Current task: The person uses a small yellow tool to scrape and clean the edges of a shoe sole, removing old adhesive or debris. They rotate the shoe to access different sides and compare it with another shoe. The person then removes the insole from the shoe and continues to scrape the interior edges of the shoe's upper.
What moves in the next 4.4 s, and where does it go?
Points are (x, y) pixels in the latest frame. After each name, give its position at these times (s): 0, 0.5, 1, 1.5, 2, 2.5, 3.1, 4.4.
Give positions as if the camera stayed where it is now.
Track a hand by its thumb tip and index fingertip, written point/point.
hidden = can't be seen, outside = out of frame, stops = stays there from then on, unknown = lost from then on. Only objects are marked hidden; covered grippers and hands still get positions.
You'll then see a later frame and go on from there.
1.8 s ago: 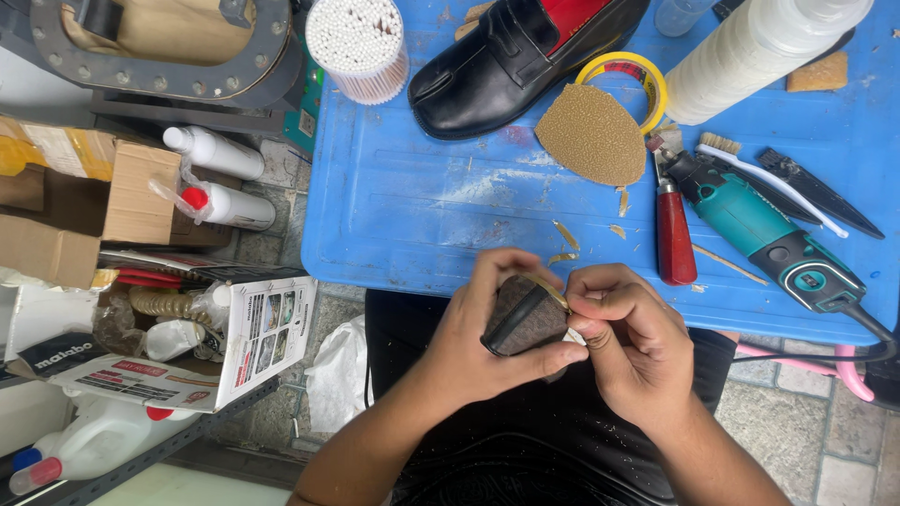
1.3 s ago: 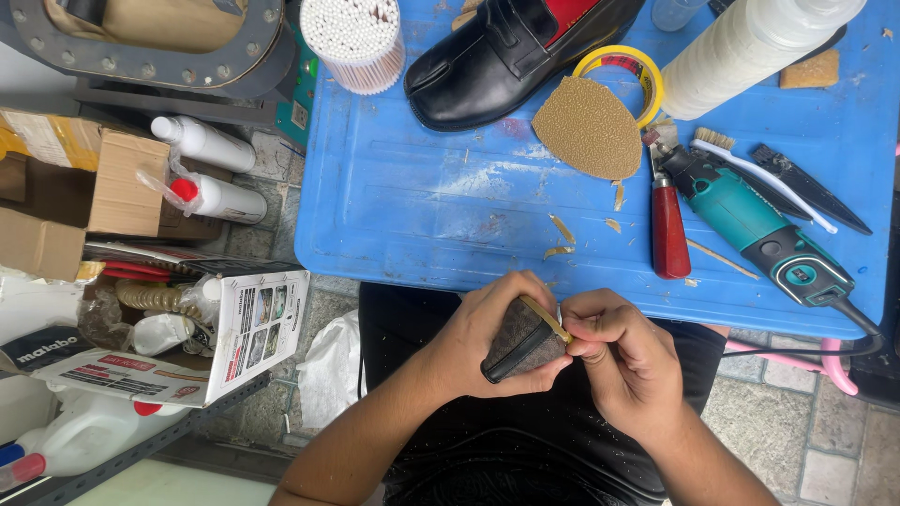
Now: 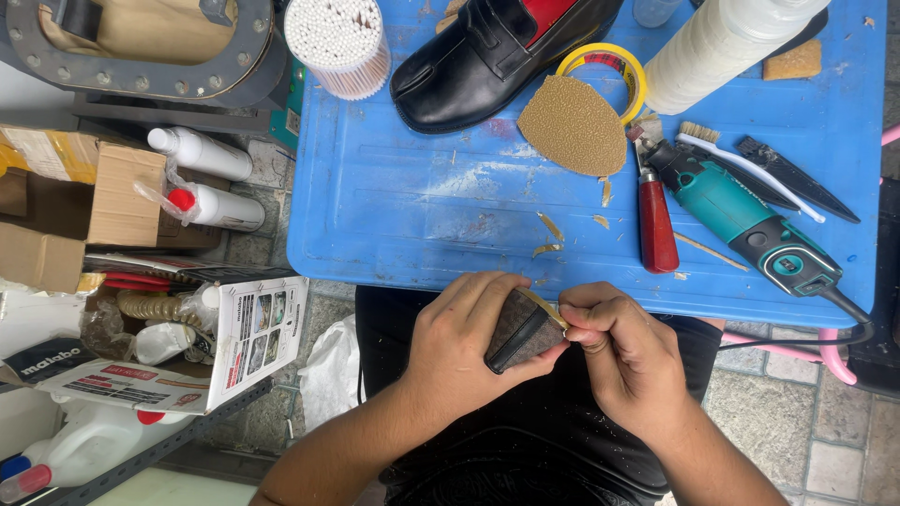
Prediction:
brown patterned shoe: (525, 330) (527, 333) (536, 344) (530, 339) (504, 331) (505, 332) (509, 332) (470, 320)
small yellow scraping tool: (565, 325) (564, 326) (575, 331) (567, 332) (541, 341) (540, 340) (543, 340) (502, 349)
left hand: (562, 351)/(519, 282) (561, 354)/(520, 283) (564, 355)/(527, 287) (555, 352)/(518, 288) (530, 350)/(497, 285) (532, 352)/(498, 287) (530, 350)/(499, 286) (455, 334)/(454, 326)
right hand: (571, 321)/(572, 319) (572, 323)/(575, 319) (581, 330)/(585, 324) (578, 329)/(577, 322) (549, 320)/(554, 324) (552, 320)/(554, 322) (554, 321)/(556, 324) (502, 333)/(503, 328)

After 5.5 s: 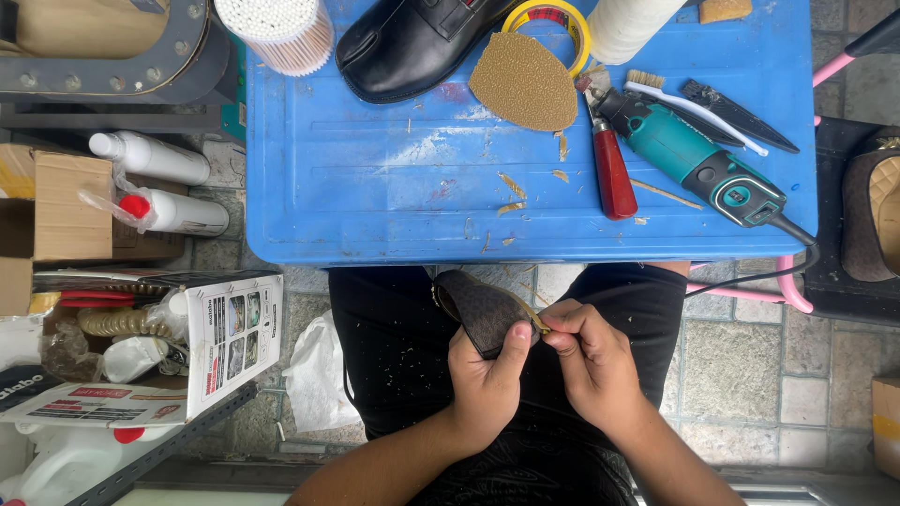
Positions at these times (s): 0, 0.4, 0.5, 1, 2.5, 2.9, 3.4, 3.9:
small yellow scraping tool: (544, 329) (548, 330) (548, 329) (549, 326) (540, 323) (539, 323) (541, 322) (555, 297)
right hand: (548, 329)/(551, 329) (553, 325)/(556, 326) (553, 325)/(556, 325) (553, 323)/(556, 323) (547, 320)/(550, 323) (545, 322)/(547, 324) (545, 320)/(549, 323) (559, 305)/(558, 288)

